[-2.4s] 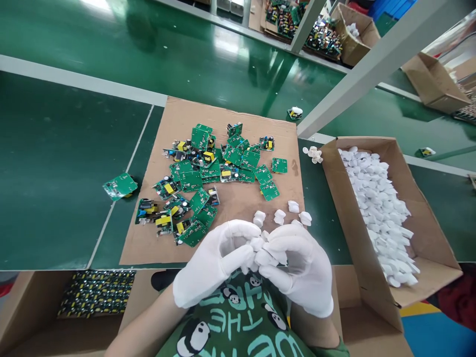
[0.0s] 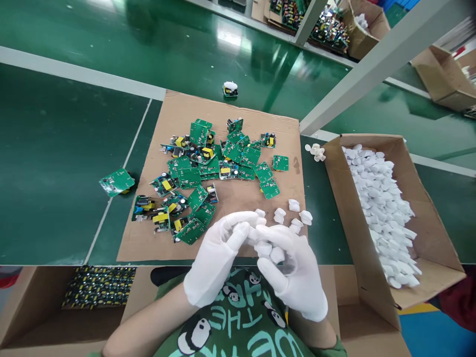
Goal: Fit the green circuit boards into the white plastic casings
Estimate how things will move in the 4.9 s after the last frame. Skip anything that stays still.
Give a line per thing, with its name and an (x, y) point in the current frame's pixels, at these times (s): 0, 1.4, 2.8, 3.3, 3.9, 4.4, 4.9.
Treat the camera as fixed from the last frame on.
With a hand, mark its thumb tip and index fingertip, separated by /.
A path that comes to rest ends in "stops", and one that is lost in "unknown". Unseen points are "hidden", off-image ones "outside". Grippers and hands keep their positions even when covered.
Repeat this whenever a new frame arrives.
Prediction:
white plastic casing: (277, 255) (317, 258) (316, 258) (287, 265) (303, 233) hidden hidden
white plastic casing: (263, 248) (300, 250) hidden hidden (293, 239) (276, 244) (272, 245)
white plastic casing: (251, 234) hidden hidden (257, 248) (251, 221) (248, 208) (248, 208)
left hand: (252, 221)/(256, 217) (234, 235)/(244, 219) (256, 252)/(257, 249) (269, 263)/(266, 236) (246, 210)/(254, 196) (271, 249)/(276, 231) (273, 252)/(273, 239)
right hand: (263, 256)/(256, 233) (301, 257)/(301, 238) (288, 247)/(297, 242) (263, 262)/(268, 246) (302, 239)/(293, 222) (279, 257)/(284, 235) (267, 252)/(277, 240)

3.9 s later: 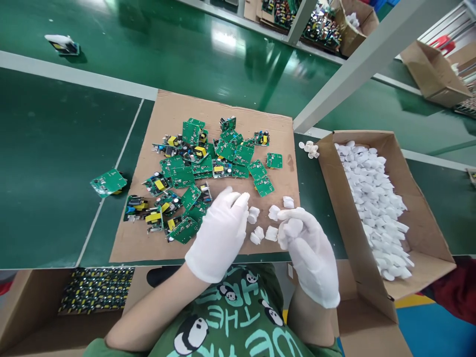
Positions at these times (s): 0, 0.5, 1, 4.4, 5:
white plastic casing: (295, 228) hidden hidden (306, 217) (291, 213)
white plastic casing: (285, 234) (267, 240) (264, 240) (223, 215) (223, 215)
white plastic casing: (244, 219) (241, 205) stops
left hand: (240, 208)/(248, 193) (264, 244)/(268, 227) (265, 247)/(265, 234) unknown
right hand: (293, 234)/(285, 217) (271, 252)/(275, 231) (259, 248)/(269, 236) (321, 225)/(308, 194) (302, 218)/(296, 200)

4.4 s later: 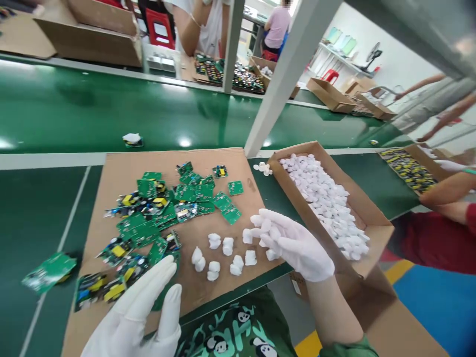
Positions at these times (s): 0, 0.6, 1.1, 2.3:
green circuit board: (154, 296) (154, 296) (150, 294) (210, 280)
white plastic casing: (266, 234) (254, 236) (251, 235) (226, 280)
right hand: (278, 237)/(264, 213) (262, 237)/(255, 222) (259, 238)/(257, 222) (229, 289)/(220, 270)

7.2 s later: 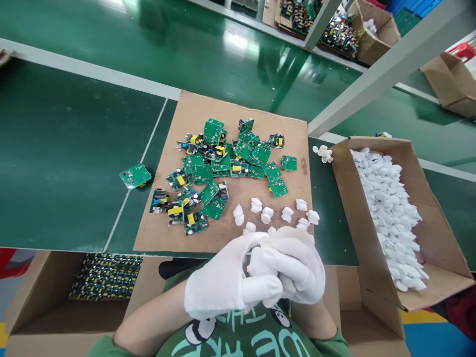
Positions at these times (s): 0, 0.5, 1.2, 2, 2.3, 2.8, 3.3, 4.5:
green circuit board: (257, 266) (270, 273) (244, 258) hidden hidden (283, 83) stops
green circuit board: (215, 207) (215, 207) (215, 207) (215, 207) (215, 207) hidden hidden (261, 229)
white plastic casing: (262, 263) (268, 270) (251, 258) (279, 121) (288, 78) stops
white plastic casing: (239, 214) (239, 214) (239, 214) (239, 214) (239, 214) (247, 221) (261, 232) (274, 239)
left hand: (291, 294)/(269, 284) (278, 263)/(269, 296) (286, 271)/(276, 253) (182, 229)/(191, 201) (210, 219)/(225, 203) (202, 220)/(218, 207) (195, 219)/(230, 221) (259, 230)/(261, 213)
right hand: (275, 270)/(268, 251) (259, 282)/(250, 246) (251, 287)/(252, 244) (282, 92)/(281, 98) (274, 133)/(276, 118) (245, 219)/(235, 214) (269, 256)/(259, 227) (268, 248)/(281, 226)

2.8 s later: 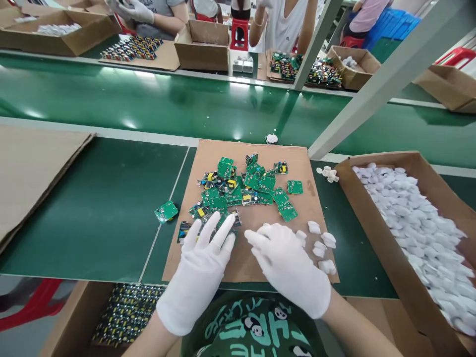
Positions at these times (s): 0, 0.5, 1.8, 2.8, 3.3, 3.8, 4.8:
green circuit board: hidden hidden (270, 253) (294, 273) (294, 276) (287, 277) (282, 285)
white plastic casing: (260, 247) (273, 257) (283, 262) (306, 272) (307, 275) (294, 278) (278, 287)
left hand: (220, 248)/(233, 234) (214, 247)/(245, 248) (268, 254)/(270, 238) unknown
right hand: (259, 246)/(249, 240) (281, 281)/(270, 252) (279, 272)/(286, 249) (296, 296)/(326, 260) (300, 297)/(323, 259) (285, 302)/(303, 261) (280, 304)/(279, 282)

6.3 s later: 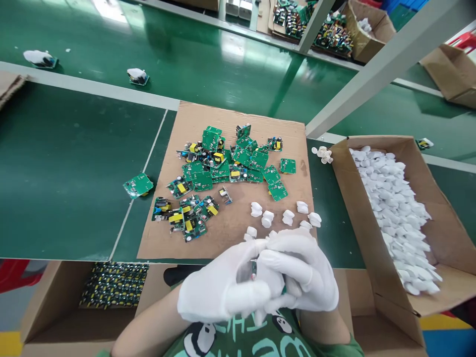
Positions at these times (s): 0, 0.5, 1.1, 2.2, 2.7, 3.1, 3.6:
green circuit board: (260, 272) (269, 278) (253, 273) hidden (279, 85) stops
green circuit board: (225, 195) (225, 195) (225, 195) (225, 195) (225, 199) (227, 204) (251, 230)
white plastic casing: (269, 275) (266, 287) (260, 273) hidden (280, 77) stops
white plastic casing: (256, 209) (256, 209) (256, 209) (256, 209) (256, 209) (260, 213) (278, 236)
left hand: (289, 286)/(287, 297) (281, 264)/(275, 301) (279, 291)/(289, 287) (225, 215)/(219, 188) (223, 199)/(218, 179) (231, 208)/(220, 186) (263, 222)/(263, 221)

